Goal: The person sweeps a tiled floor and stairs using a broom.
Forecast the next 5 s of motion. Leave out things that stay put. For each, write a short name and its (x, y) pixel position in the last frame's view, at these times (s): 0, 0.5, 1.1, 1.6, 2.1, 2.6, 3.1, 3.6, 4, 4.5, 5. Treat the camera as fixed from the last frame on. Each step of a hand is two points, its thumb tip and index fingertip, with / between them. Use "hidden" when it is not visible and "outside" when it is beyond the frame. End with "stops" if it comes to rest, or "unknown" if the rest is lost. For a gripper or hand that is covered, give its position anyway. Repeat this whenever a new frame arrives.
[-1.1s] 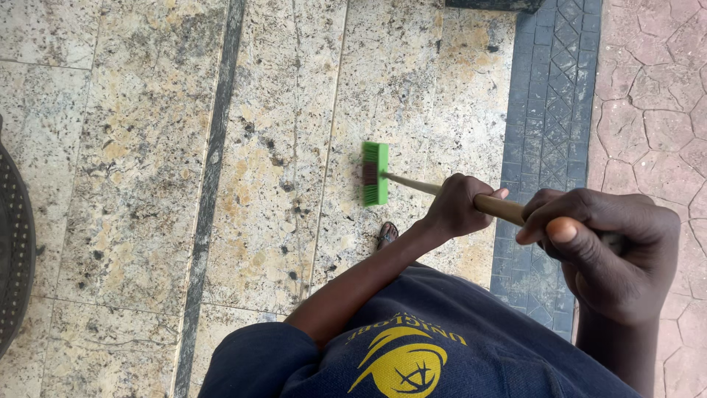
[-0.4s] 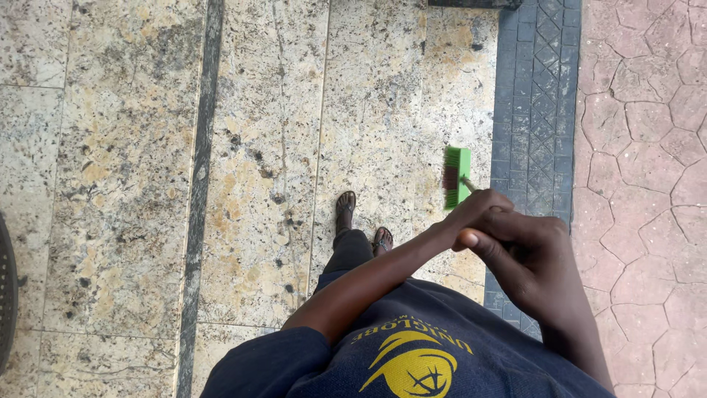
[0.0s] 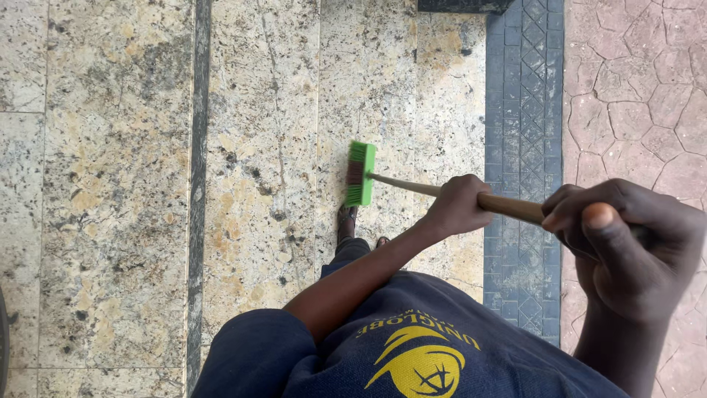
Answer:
green broom with wooden handle: (418, 188) (426, 152) (369, 134) (409, 116) (403, 62) (486, 6) outside outside outside outside outside
left hand: (487, 210)/(481, 212) (480, 187)/(472, 191) (437, 158)/(427, 164) (451, 154)/(434, 160) (452, 114)/(446, 116) (519, 73)/(500, 80) (484, 8)/(468, 21) outside outside outside outside
right hand: (598, 219)/(561, 229) (472, 169)/(466, 177) (448, 119)/(436, 138) (382, 143)/(390, 139) (553, 22)/(500, 61) outside outside outside outside outside outside

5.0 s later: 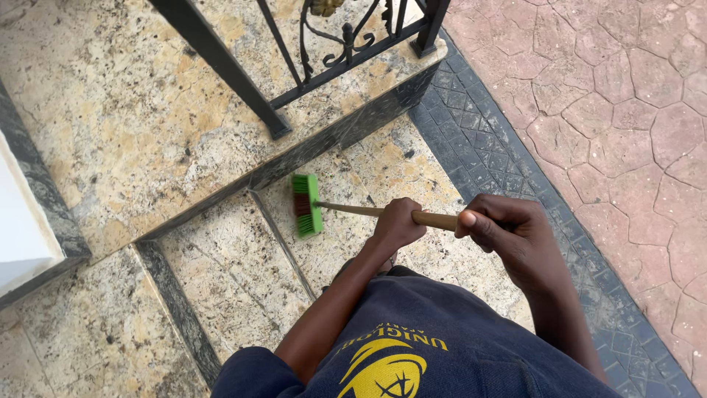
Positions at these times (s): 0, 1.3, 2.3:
green broom with wooden handle: (367, 211) (409, 127) (399, 127)
left hand: (426, 220)/(418, 227) (431, 190)/(432, 188) (421, 192)/(418, 190)
right hand: (464, 217)/(458, 234) (464, 121)/(453, 130) (459, 126)/(438, 139)

